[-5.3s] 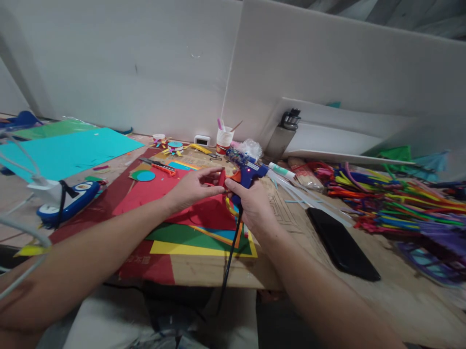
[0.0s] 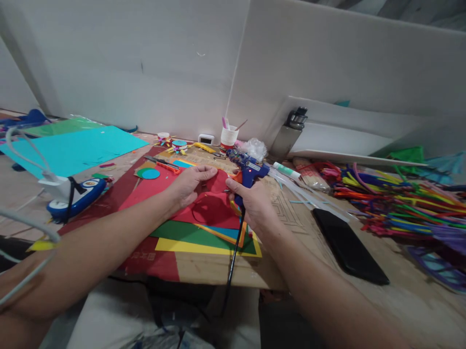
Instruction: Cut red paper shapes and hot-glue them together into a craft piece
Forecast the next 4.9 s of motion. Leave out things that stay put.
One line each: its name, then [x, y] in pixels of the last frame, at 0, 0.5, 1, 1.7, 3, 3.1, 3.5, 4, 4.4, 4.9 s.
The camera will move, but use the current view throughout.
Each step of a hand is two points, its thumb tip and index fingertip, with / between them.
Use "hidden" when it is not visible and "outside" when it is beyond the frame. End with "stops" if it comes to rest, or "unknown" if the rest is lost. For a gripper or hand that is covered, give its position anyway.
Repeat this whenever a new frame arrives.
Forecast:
red paper circles: [210, 178] [217, 182] [214, 183] [179, 191] [160, 189] [155, 190] [212, 185] [219, 183] stops
left hand: [220, 170]/[216, 173] [222, 173]/[220, 182] [218, 171]/[213, 181] [174, 192]/[170, 189] [160, 196]/[159, 190] [162, 189]/[158, 188] [215, 183]/[217, 183] [228, 195]/[229, 182] [229, 192]/[229, 189] [228, 188]/[232, 178]

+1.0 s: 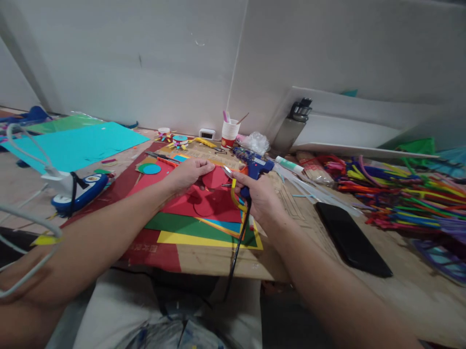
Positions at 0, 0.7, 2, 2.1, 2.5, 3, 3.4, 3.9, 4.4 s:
blue hot glue gun: [254, 171] [255, 170] [253, 170] [250, 171] [243, 170] [244, 171] [245, 170] [245, 168] [250, 168]
red paper circles: [214, 177] [179, 186] [161, 184] [156, 185] [213, 179] [220, 177] stops
left hand: [218, 165]/[214, 175] [174, 187]/[171, 184] [161, 191]/[160, 185] [163, 184]/[159, 183] [215, 177]/[217, 177] [228, 189]/[230, 176] [230, 186]/[230, 183] [229, 182]/[232, 172] [227, 180]/[227, 167]
right hand: [230, 172]/[238, 177] [232, 174]/[240, 174] [231, 175]/[238, 178] [228, 174]/[233, 179] [219, 177]/[229, 178] [220, 174]/[228, 174] [222, 171]/[230, 179] [222, 173]/[228, 176] [226, 174]/[233, 176]

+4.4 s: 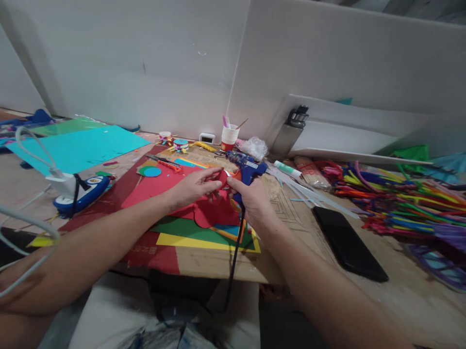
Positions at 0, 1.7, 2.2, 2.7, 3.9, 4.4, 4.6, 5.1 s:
blue hot glue gun: [248, 172] [245, 173] [244, 171] [240, 172] [237, 174] [239, 174] [242, 174] [256, 173]
red paper circles: [222, 178] [220, 182] [200, 162] [198, 161] [198, 160] [200, 163] [200, 162] [213, 175]
left hand: [226, 183]/[227, 171] [227, 194]/[222, 175] [211, 170]/[206, 158] [211, 170]/[204, 157] [209, 169]/[202, 154] [212, 172]/[207, 157] [212, 169]/[210, 157] [219, 172]/[219, 178]
right hand: [225, 177]/[232, 179] [222, 181]/[229, 180] [227, 176]/[229, 182] [224, 180]/[226, 183] [220, 183]/[229, 193] [221, 181]/[230, 191] [223, 179]/[230, 191] [238, 165]/[237, 172]

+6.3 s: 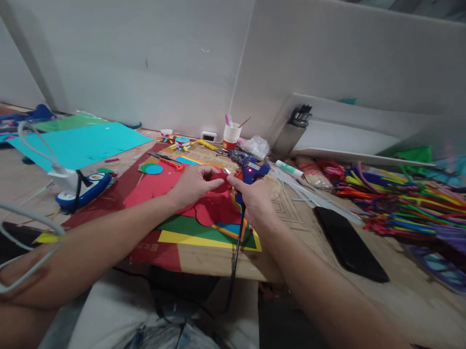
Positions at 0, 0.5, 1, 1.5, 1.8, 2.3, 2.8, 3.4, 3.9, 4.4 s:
blue hot glue gun: [251, 173] [250, 172] [254, 172] [259, 171] [263, 171] [255, 170] stops
red paper circles: [221, 180] [220, 179] [224, 178] [224, 176] [227, 173] [223, 171] [223, 173] [224, 175] stops
left hand: [227, 180]/[223, 182] [228, 182]/[224, 184] [225, 177]/[227, 176] [224, 166]/[221, 168] [225, 166]/[219, 173] [231, 184]/[224, 163] [230, 183]/[230, 162] [233, 181]/[233, 184] [232, 179]/[235, 183] [232, 181]/[235, 177]
right hand: [226, 174]/[234, 177] [226, 172]/[234, 175] [232, 167]/[237, 171] [232, 170]/[240, 173] [235, 168]/[244, 174] [227, 172]/[234, 174] [224, 174]/[232, 173] [227, 172]/[232, 175] [228, 170]/[234, 174] [229, 172]/[235, 178]

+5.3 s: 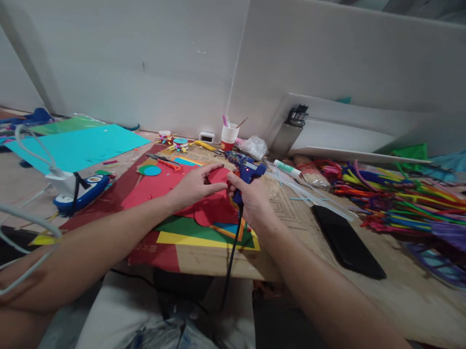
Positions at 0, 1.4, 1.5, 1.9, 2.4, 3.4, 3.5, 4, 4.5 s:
left hand: [231, 185]/[225, 165] [227, 175]/[225, 179] [226, 175]/[223, 174] [225, 177]/[221, 172] [222, 173]/[220, 179] [224, 186]/[220, 168] [224, 188]/[219, 169] [223, 192]/[224, 171] [227, 191]/[224, 169]

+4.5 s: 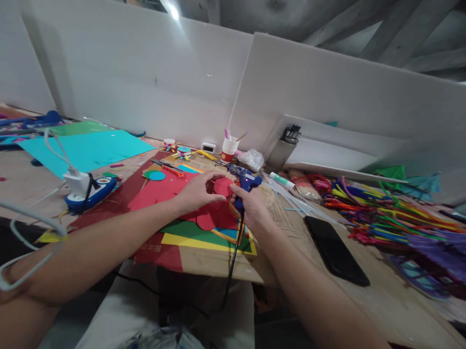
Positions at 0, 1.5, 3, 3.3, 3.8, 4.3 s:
red paper circles: [223, 187] [219, 182] [219, 185] [220, 184] [217, 179] [204, 169]
left hand: [229, 198]/[227, 178] [229, 195]/[226, 180] [222, 184]/[224, 174] [227, 194]/[227, 175] [223, 184]/[220, 170] [213, 171]/[206, 161]

